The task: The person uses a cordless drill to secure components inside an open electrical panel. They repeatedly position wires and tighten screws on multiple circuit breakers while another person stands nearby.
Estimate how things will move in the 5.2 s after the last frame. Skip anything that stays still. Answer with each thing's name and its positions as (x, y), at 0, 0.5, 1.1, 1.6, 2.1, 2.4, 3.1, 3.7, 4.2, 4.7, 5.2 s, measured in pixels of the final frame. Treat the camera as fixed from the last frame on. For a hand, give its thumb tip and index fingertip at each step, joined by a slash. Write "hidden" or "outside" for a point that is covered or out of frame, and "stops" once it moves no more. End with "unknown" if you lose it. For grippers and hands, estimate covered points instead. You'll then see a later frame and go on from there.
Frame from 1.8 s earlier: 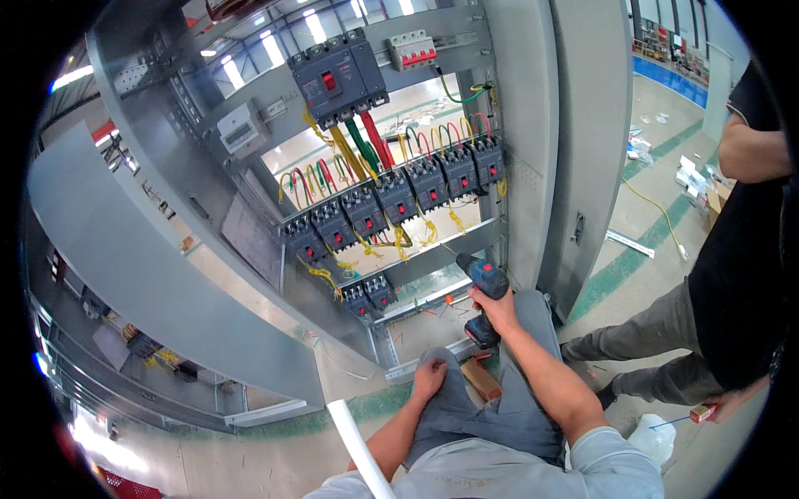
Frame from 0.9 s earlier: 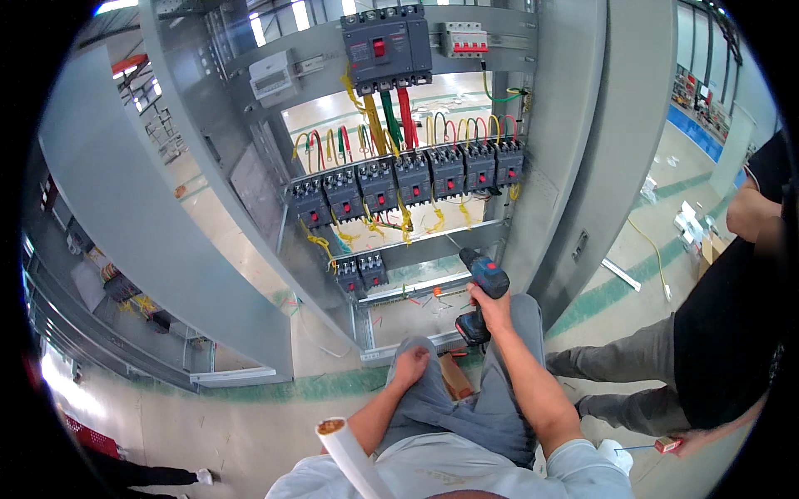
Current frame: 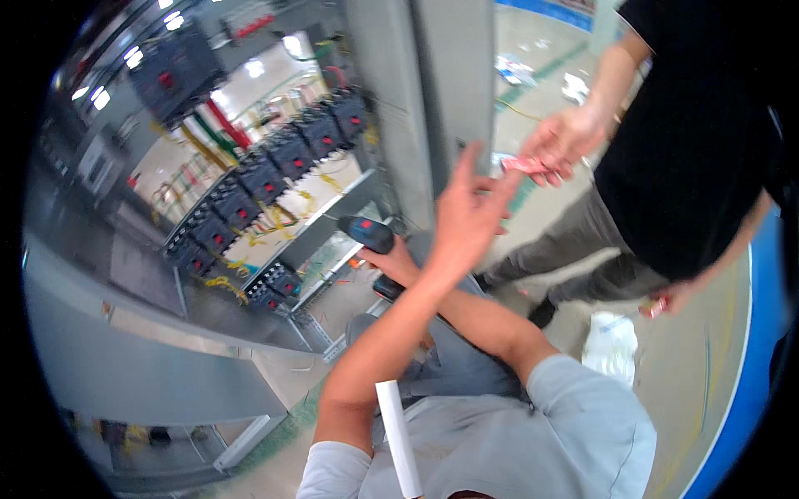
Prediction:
blue cordless drill: (371, 236) (386, 229) (378, 235) (375, 235) (379, 233) (378, 233) (375, 232) (375, 232) (377, 231) stops
red lighter: (522, 165) (465, 187) (323, 287) (305, 335) (317, 316) (335, 378) hidden hidden hidden hidden hidden
left hand: (513, 179)/(479, 154) (486, 194)/(475, 183) (297, 279)/(348, 284) (266, 317)/(334, 329) (278, 312)/(342, 304) (342, 377)/(343, 377) (376, 433)/(372, 422) (380, 434)/(372, 422) (378, 432)/(371, 423) (365, 416)/(355, 409) (352, 427)/(344, 415)
right hand: (359, 254)/(365, 250) (376, 251)/(381, 249) (366, 251)/(372, 249) (364, 254)/(368, 248) (367, 252)/(372, 249) (363, 252)/(370, 248) (362, 249)/(367, 247) (362, 251)/(367, 245) (364, 249)/(369, 244) (363, 247)/(368, 247) (367, 246)/(372, 241)

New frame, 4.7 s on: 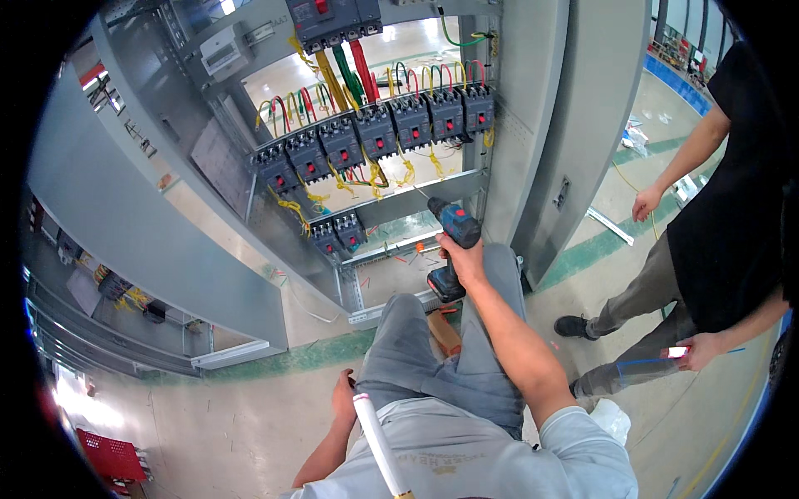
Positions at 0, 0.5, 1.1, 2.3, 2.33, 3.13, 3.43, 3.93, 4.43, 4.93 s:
blue cordless drill: (457, 225) (461, 223) (462, 196) (449, 170) (447, 174) (449, 179) (451, 182) (453, 183) (453, 179) (449, 174)
green wire: (401, 70) (401, 70) (401, 70) (402, 87) (404, 89) (402, 84) stops
left hand: (360, 387)/(354, 376) (343, 389)/(342, 376) (367, 231)/(365, 217) (406, 90)/(403, 80) (407, 91)/(404, 81) (403, 99)/(403, 91) (404, 98)/(405, 90) stops
right hand: (440, 234)/(443, 235) (444, 234)/(449, 232) (439, 208)/(444, 204) (425, 180)/(443, 158) (425, 180)/(442, 159) (429, 184)/(444, 167) (431, 188)/(448, 168) (430, 189)/(451, 162) (432, 192)/(443, 176) (430, 188)/(441, 170)

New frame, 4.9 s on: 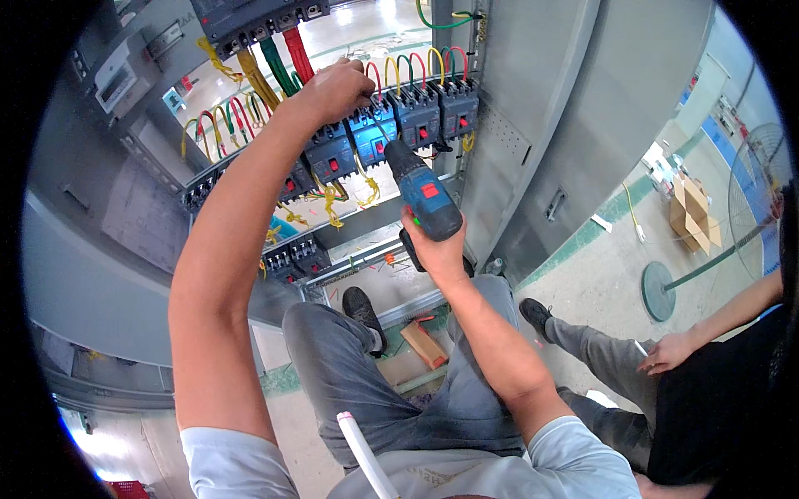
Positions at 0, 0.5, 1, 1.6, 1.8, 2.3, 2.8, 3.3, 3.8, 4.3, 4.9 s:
blue cordless drill: (426, 198) (413, 203) (412, 204) (402, 201) (412, 205) (401, 200) (398, 200) (394, 214) (400, 217) stops
left hand: (363, 103)/(367, 94) (348, 77)/(355, 69) (351, 70)/(347, 70) (341, 77)/(341, 76) (339, 84)/(349, 58) (345, 95)/(345, 92) (335, 101)/(349, 103) (333, 104)/(348, 108) (335, 95)/(347, 90) (338, 92)/(339, 90) (341, 97)/(344, 97)
right hand: (402, 218)/(415, 193) (400, 217)/(414, 187) (398, 219)/(414, 185) (391, 211)/(409, 183) (397, 226)/(417, 191) (383, 224)/(403, 179) (379, 213)/(410, 162) (378, 225)/(408, 176) (384, 226)/(417, 177) stops

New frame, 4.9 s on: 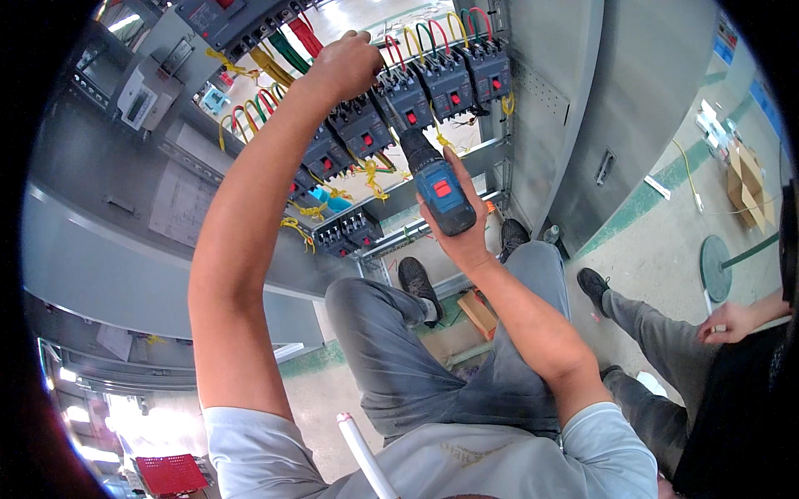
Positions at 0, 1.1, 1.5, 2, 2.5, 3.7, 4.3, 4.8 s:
blue cordless drill: (441, 190) (429, 174) (428, 176) (426, 185) (459, 183) (454, 196) (470, 185) (464, 191)
yellow wire: (367, 62) (369, 62) (370, 63) (333, 66) hidden hidden (361, 63) (355, 69)
left hand: (368, 73)/(371, 72) (371, 76)/(374, 69) (364, 71)/(363, 72) (333, 26)/(336, 6) (374, 81)/(364, 42) (405, 82)/(370, 47) (357, 63)/(355, 52) (356, 58)/(346, 58)
right hand: (424, 201)/(452, 148) (418, 194)/(430, 160) (417, 196)/(429, 162) (417, 204)/(433, 153) (447, 200)/(464, 159) (440, 212)/(456, 170) (456, 204)/(466, 179) (451, 209)/(461, 181)

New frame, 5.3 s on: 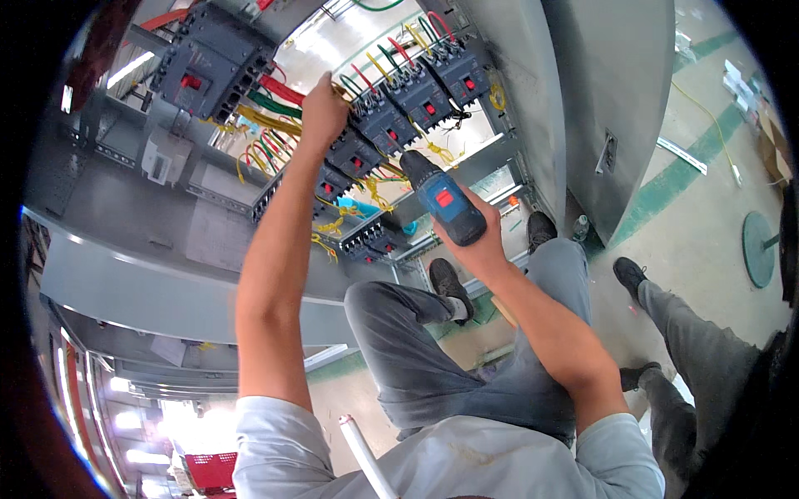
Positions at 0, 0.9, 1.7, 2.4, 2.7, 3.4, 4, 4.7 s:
blue cordless drill: (444, 202) (461, 201) (458, 204) (462, 213) (417, 274) (435, 303) (435, 306) (443, 304)
yellow wire: (341, 90) (340, 98) (352, 89) (340, 90) (340, 90) (388, 63) (398, 55) (367, 65)
left hand: (335, 92)/(332, 86) (336, 83)/(332, 87) (353, 80)/(344, 72) (317, 136)/(329, 129) (373, 228)/(400, 229) (430, 261)/(438, 264) (433, 264)/(441, 266) (442, 260)/(448, 265)
right hand: (435, 220)/(442, 189) (444, 224)/(453, 199) (438, 227)/(447, 207) (435, 237)/(441, 215) (456, 304)/(426, 262) (368, 70)/(373, 69) (376, 79)/(392, 78) (362, 71)/(363, 65)

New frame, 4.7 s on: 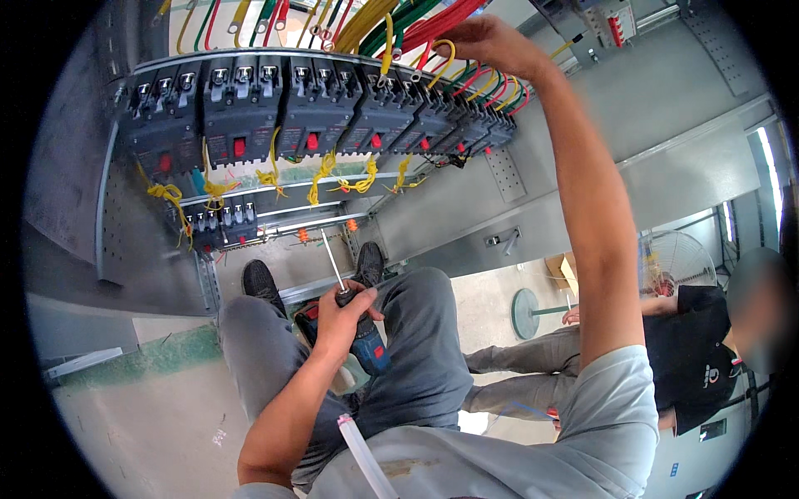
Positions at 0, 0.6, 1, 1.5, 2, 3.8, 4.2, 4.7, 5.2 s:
blue cordless drill: (365, 339) (363, 342) (363, 343) (368, 344) (367, 342) (361, 340) (430, 290) (413, 292) (404, 306)
yellow wire: (447, 51) (447, 50) (446, 53) (447, 51) (446, 56) (443, 55) (443, 55) (415, 44) (415, 40)
left hand: (372, 290)/(367, 294) (372, 298)/(366, 299) (373, 297)/(366, 299) (379, 297)/(372, 299) (377, 295)/(370, 296) (364, 284)/(362, 289) (463, 185)/(438, 143) (429, 66)/(413, 24) (432, 63)/(404, 19)
right hand: (442, 52)/(432, 41) (437, 47)/(417, 35) (428, 43)/(409, 30) (452, 35)/(453, 24) (446, 37)/(447, 29) (408, 286)/(398, 238) (394, 310)/(397, 302) (400, 313)/(406, 297) (395, 323)/(401, 304)

